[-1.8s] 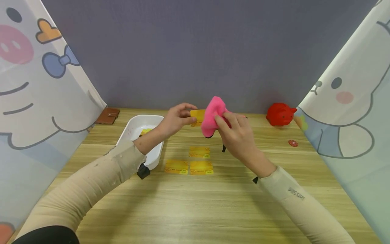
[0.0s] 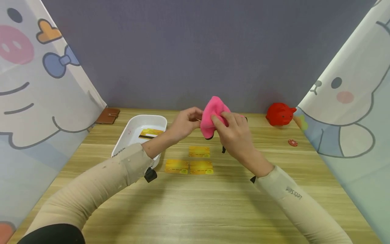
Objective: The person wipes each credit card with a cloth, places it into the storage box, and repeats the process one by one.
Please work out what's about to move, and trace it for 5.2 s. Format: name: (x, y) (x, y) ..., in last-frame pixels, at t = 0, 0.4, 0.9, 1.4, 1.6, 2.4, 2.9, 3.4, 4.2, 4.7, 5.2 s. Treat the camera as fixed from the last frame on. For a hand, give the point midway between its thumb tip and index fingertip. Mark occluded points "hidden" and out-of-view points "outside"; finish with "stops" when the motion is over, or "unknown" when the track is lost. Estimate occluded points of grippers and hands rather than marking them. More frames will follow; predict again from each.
pink cloth: (213, 115) (221, 114) (229, 111) (226, 113) (226, 113) (225, 112) (222, 112) (213, 114) (212, 117) (223, 111) (204, 118)
yellow credit card: hidden (206, 121) (199, 115) (197, 119) (197, 120) (193, 126) (197, 121) (199, 121) (200, 123) (194, 118) hidden
left hand: (206, 120) (201, 118) (190, 113) (187, 117) (189, 119) (190, 117) (190, 114) (193, 117) (197, 120) (186, 114) (195, 119)
right hand: (216, 118) (224, 117) (233, 114) (231, 116) (230, 116) (230, 116) (226, 115) (219, 117) (217, 119) (226, 113) (207, 121)

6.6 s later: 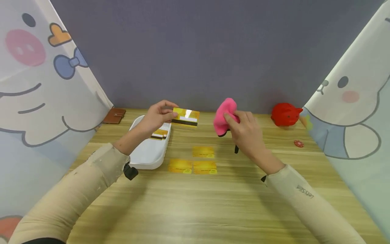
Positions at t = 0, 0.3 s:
yellow credit card: (186, 117) (160, 111)
left hand: (175, 109) (152, 103)

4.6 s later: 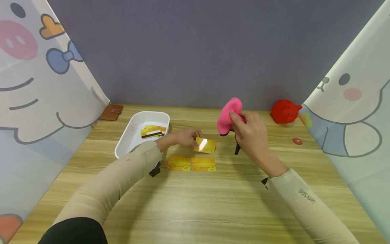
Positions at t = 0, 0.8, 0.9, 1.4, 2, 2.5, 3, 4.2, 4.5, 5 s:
pink cloth: (229, 115) (220, 114) (216, 117) (223, 116) (224, 113) (216, 114) (217, 115) (228, 114) stops
yellow credit card: (205, 146) (207, 119) (207, 120) (208, 123) (207, 119) (205, 119) hidden (203, 120) (202, 115) (197, 114)
left hand: (200, 143) (208, 116) (210, 118) (207, 120) (201, 115) (207, 115) (210, 119) (195, 117) (190, 114) (188, 115)
right hand: (233, 117) (223, 118) (219, 120) (225, 119) (228, 115) (219, 117) (218, 118) (231, 116) (233, 115) (235, 114)

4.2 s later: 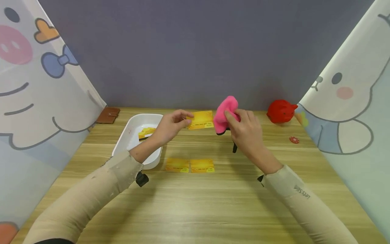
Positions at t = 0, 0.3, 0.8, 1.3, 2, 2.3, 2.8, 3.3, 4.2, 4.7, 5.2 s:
pink cloth: (225, 114) (226, 114) (226, 113) (225, 114) (222, 111) (216, 112) (212, 114) (220, 111) (215, 111) (211, 114) (214, 114)
left hand: (192, 118) (188, 115) (186, 116) (189, 116) (193, 111) (198, 114) (202, 116) (193, 114) (194, 112) (203, 116) (202, 117)
right hand: (228, 116) (230, 116) (232, 114) (231, 115) (229, 112) (222, 114) (215, 116) (224, 112) (221, 113) (211, 117) (215, 117)

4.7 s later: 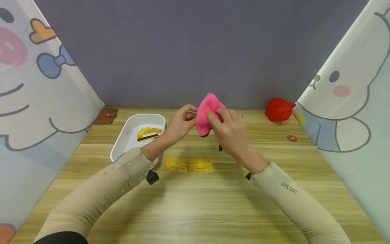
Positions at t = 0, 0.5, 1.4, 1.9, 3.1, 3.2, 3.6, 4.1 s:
pink cloth: (208, 113) (211, 113) (218, 113) (225, 111) (224, 114) stops
yellow credit card: (197, 118) (198, 119) (199, 120) (181, 114) (149, 128) (149, 128) (151, 129) (149, 131)
left hand: (200, 116) (199, 117) (190, 116) (171, 108) (138, 122) (140, 122) (143, 124) (143, 114)
right hand: (208, 116) (212, 117) (223, 114) (230, 112) stops

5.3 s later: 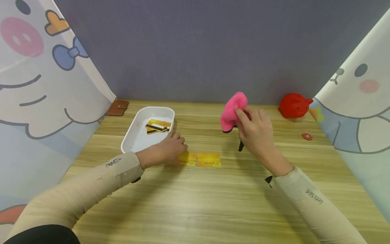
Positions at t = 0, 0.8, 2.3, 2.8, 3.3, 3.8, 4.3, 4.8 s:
pink cloth: (233, 111) (232, 111) (219, 108) (224, 108) (236, 105) (221, 109) (221, 109) (238, 105)
yellow credit card: (187, 159) (187, 157) (208, 111) (210, 115) (206, 111) (208, 113) (208, 113) (203, 109)
left hand: (182, 160) (184, 158) (208, 108) (209, 110) (197, 105) (206, 108) (209, 109) (194, 104)
right hand: (240, 112) (238, 112) (223, 113) (229, 111) (242, 108) (227, 111) (225, 112) (243, 107)

